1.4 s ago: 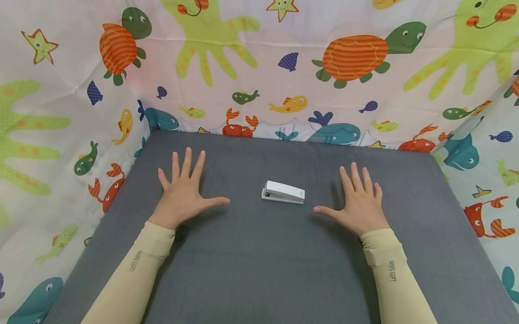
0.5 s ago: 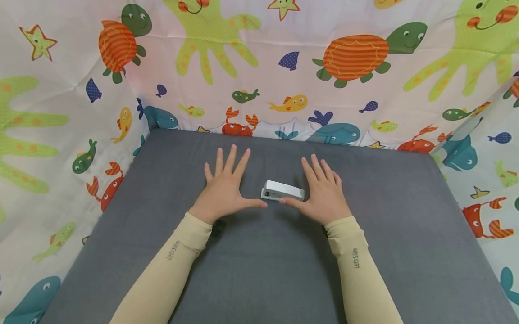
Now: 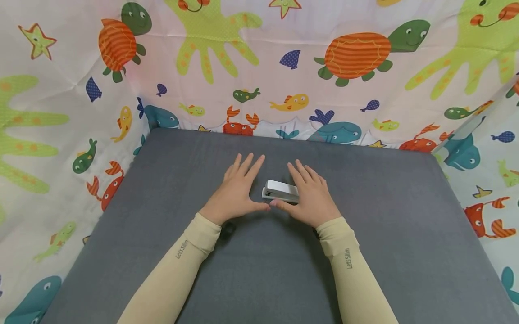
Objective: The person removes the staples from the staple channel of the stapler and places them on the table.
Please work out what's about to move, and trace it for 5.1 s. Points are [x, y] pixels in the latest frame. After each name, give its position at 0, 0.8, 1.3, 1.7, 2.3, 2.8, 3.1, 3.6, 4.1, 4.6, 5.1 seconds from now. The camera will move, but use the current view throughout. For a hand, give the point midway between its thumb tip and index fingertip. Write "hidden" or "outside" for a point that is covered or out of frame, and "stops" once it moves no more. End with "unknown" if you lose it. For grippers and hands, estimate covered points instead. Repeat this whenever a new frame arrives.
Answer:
left hand: [269, 181] [273, 182] [273, 185] [273, 186] [270, 192] stops

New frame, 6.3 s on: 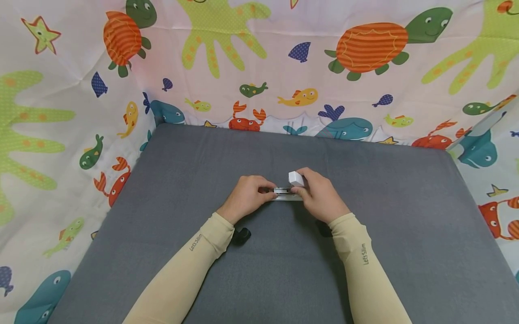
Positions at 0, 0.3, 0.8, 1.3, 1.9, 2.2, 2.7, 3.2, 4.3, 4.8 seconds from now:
white stapler: [292, 189] [292, 190] [294, 190] [297, 191] [299, 191] [300, 191] [301, 191] [303, 191] [309, 192] [310, 192]
right hand: [295, 182] [297, 181] [300, 180] [303, 181] [305, 182] [306, 181] [309, 181] [312, 181] [325, 181] [336, 181]

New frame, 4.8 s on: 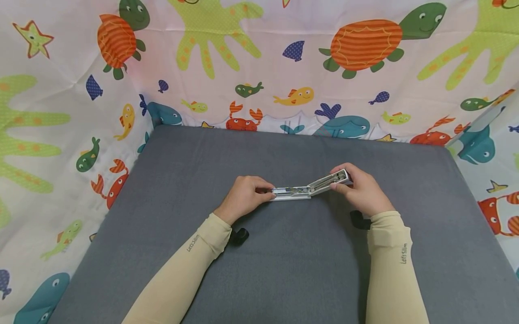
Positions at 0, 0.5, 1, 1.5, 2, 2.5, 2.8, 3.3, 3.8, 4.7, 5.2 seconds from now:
white stapler: [307, 191] [308, 191] [308, 191] [307, 191] [296, 193] [303, 190] stops
right hand: [333, 180] [334, 182] [335, 185] [331, 177] [298, 180] [287, 188] stops

